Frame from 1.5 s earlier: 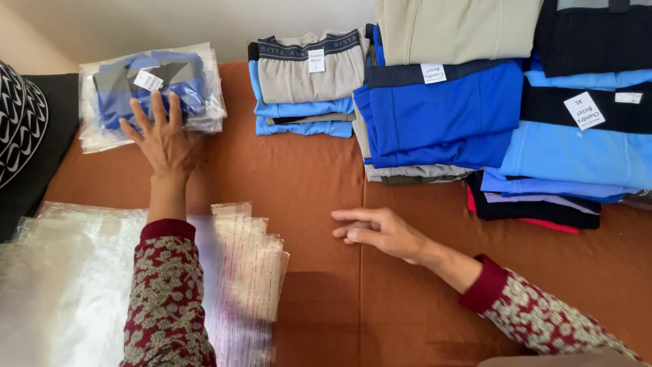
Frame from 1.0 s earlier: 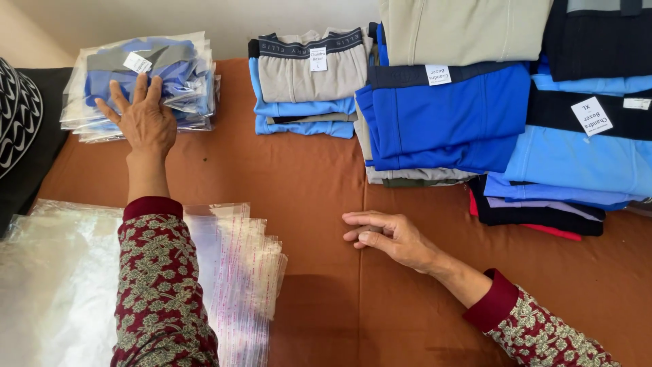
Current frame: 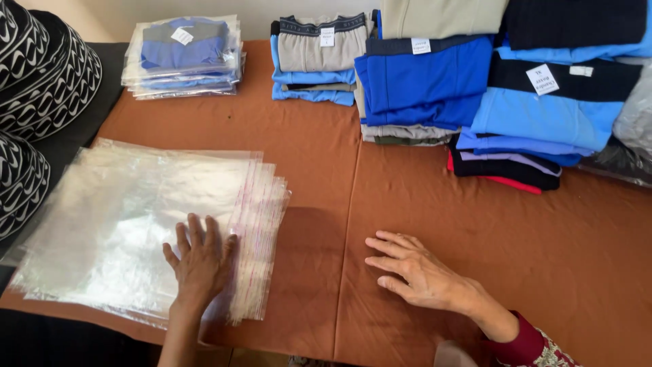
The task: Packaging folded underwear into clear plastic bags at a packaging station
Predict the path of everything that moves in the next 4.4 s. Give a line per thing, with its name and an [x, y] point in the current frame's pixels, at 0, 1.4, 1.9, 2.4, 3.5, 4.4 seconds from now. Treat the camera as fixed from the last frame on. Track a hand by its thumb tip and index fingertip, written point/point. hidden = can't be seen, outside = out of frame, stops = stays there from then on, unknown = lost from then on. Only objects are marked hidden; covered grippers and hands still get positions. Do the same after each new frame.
clear plastic bag: hidden [345, 235] [344, 229] [341, 223] [359, 242] [400, 238]
stack of clear plastic bags: [151, 229] [145, 231] [146, 230] [138, 242] [145, 250] [145, 250]
left hand: [234, 235]/[208, 221] [222, 194]/[198, 181] [239, 181]/[230, 165] [225, 184]/[213, 179] [331, 280]/[316, 248] [386, 237]/[372, 212]
right hand: [382, 281]/[369, 262] [417, 235]/[429, 192] [419, 232]/[426, 196] [421, 228]/[421, 197] [464, 256]/[460, 244] [321, 123]/[318, 113]

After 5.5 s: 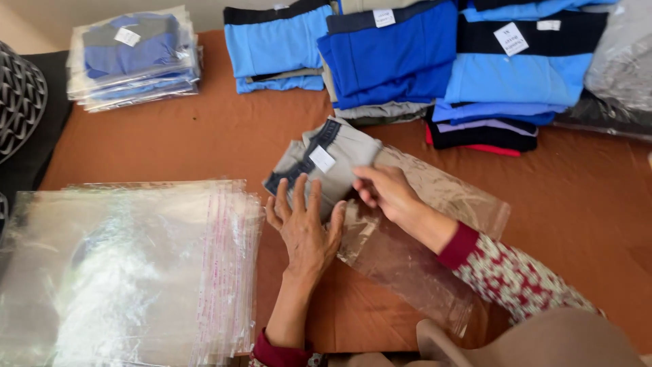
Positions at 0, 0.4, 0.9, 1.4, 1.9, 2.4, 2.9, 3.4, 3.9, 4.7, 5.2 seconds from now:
clear plastic bag: [407, 226] [407, 226] [407, 226] [407, 226] [407, 226] [407, 226] [470, 237] [472, 236] [415, 237] [368, 191] [362, 187]
folded gray boxer shorts: [324, 168] [402, 210] [409, 213] [415, 211] [407, 217] [412, 220] [417, 220] [415, 214] [491, 191] [486, 183] [480, 184]
left hand: [345, 202]/[320, 182] [403, 260]/[382, 213] [367, 270]/[376, 217] [365, 254]/[372, 214] [370, 251]/[375, 220] [369, 249]/[341, 191] [360, 241]/[354, 194] [384, 229]/[358, 194] [334, 225]/[342, 202] [345, 178]/[342, 161] [413, 233]/[405, 226]
right hand: [355, 168]/[358, 174] [436, 213]/[439, 224] [425, 190]/[432, 174] [431, 184]/[434, 173] [412, 207]/[408, 195] [378, 242]/[386, 224] [403, 224]/[406, 213] [400, 216]/[409, 204] [481, 197]/[497, 177] [477, 187]/[491, 174] [476, 190]/[489, 177]

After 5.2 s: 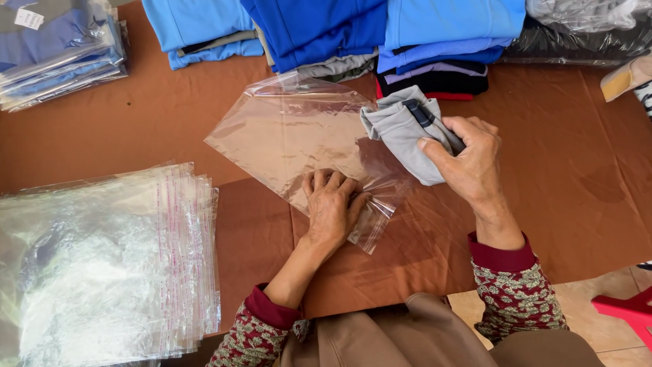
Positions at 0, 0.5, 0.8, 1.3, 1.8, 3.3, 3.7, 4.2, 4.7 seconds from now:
clear plastic bag: [311, 155] [305, 148] [313, 154] [308, 152] [308, 154] [328, 162] [346, 157] [336, 162] [317, 174]
folded gray boxer shorts: [410, 133] [406, 146] [424, 135] [407, 163] [399, 183] [378, 178] [386, 172] [375, 175] [357, 177]
left hand: [369, 195]/[360, 189] [350, 178]/[354, 177] [360, 196]/[362, 190] [345, 176]/[353, 174] [356, 172]/[361, 165] [409, 215]/[413, 213] [417, 220]/[423, 218] [417, 214]/[417, 172] [330, 148]/[324, 124]
right hand: [424, 143]/[435, 128] [423, 161]/[433, 146] [436, 149]/[447, 136] [430, 177]/[438, 161] [409, 193]/[417, 176] [393, 198]/[389, 181] [400, 192]/[394, 170] [377, 180]/[385, 153] [366, 184]/[360, 163]

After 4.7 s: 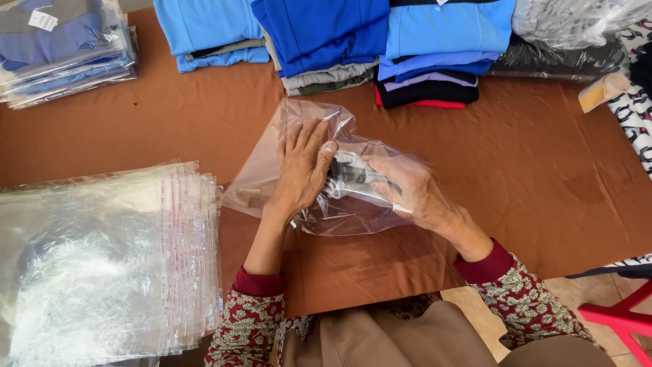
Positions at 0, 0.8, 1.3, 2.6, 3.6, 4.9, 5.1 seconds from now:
clear plastic bag: [321, 171] [315, 166] [313, 165] [344, 166] [336, 165] [361, 183] [361, 183]
folded gray boxer shorts: [359, 175] [356, 174] [361, 167] [361, 167] [377, 174] [383, 222] [383, 222]
left hand: [333, 147]/[326, 124] [322, 145]/[313, 123] [328, 148]/[305, 123] [321, 142]/[299, 116] [311, 143]/[297, 115] [278, 183]/[243, 150] [284, 181]/[265, 182]
right hand: [368, 182]/[363, 161] [358, 177]/[340, 151] [412, 146]/[433, 117] [445, 199]/[447, 201] [379, 207]/[352, 190] [476, 234]/[460, 219] [454, 178]/[451, 164]

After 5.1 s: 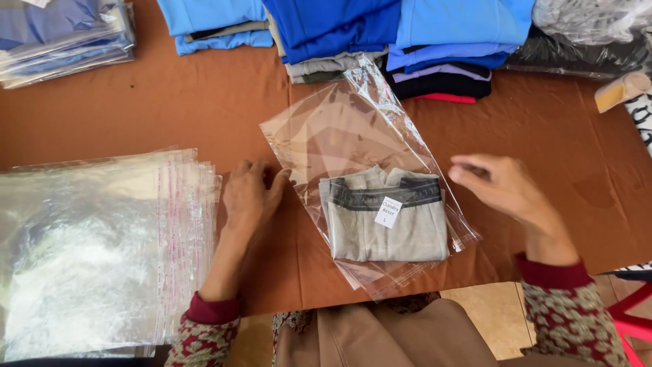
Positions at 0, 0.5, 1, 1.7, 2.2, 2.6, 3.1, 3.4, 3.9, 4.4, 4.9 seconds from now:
clear plastic bag: [367, 175] [370, 171] [368, 175] [346, 172] [342, 172] [343, 168] [331, 155] [313, 106] [345, 196] [344, 191] [342, 190]
folded gray boxer shorts: [385, 216] [389, 209] [389, 213] [367, 194] [361, 191] [354, 185] [323, 174] [295, 128] [308, 168] stops
left hand: [287, 172]/[267, 172] [300, 163]/[291, 161] [361, 274]/[331, 281] [333, 271]/[329, 276] [336, 262]/[316, 251] [303, 229]/[298, 200] [227, 127]/[230, 127] [193, 76]/[190, 62] [375, 271]/[383, 253] [365, 203]/[355, 190] [412, 218]/[402, 217]
right hand: [457, 175]/[455, 161] [429, 144]/[425, 149] [444, 264]/[462, 253] [416, 220]/[415, 189] [410, 219]/[421, 178] [428, 187]/[415, 179] [442, 128]/[422, 115] [422, 54]/[408, 43] [471, 186]/[481, 143] [416, 206]/[422, 204] [416, 209]/[405, 207]

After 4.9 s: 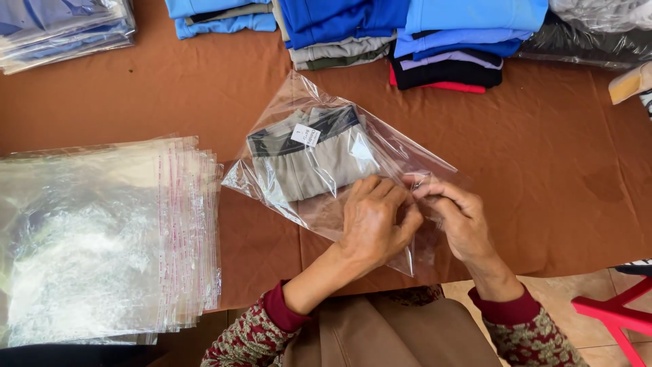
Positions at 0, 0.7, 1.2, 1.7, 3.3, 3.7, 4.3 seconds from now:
clear plastic bag: [344, 175] [352, 174] [353, 177] [348, 169] [325, 151] [338, 165] [359, 181]
folded gray boxer shorts: [311, 153] [311, 151] [336, 162] [324, 154] [303, 130] [329, 148] [329, 148]
left hand: [416, 207]/[405, 205] [244, 152]/[235, 140] [235, 160]/[236, 157] [247, 138]/[236, 121] [402, 255]/[397, 181] [401, 290]/[409, 217] [250, 125]/[236, 109]
right hand: [420, 198]/[409, 195] [316, 184]/[300, 168] [352, 193]/[338, 188] [349, 172]/[328, 175] [323, 160]/[308, 134] [376, 199]/[360, 161] [425, 153]/[419, 144]

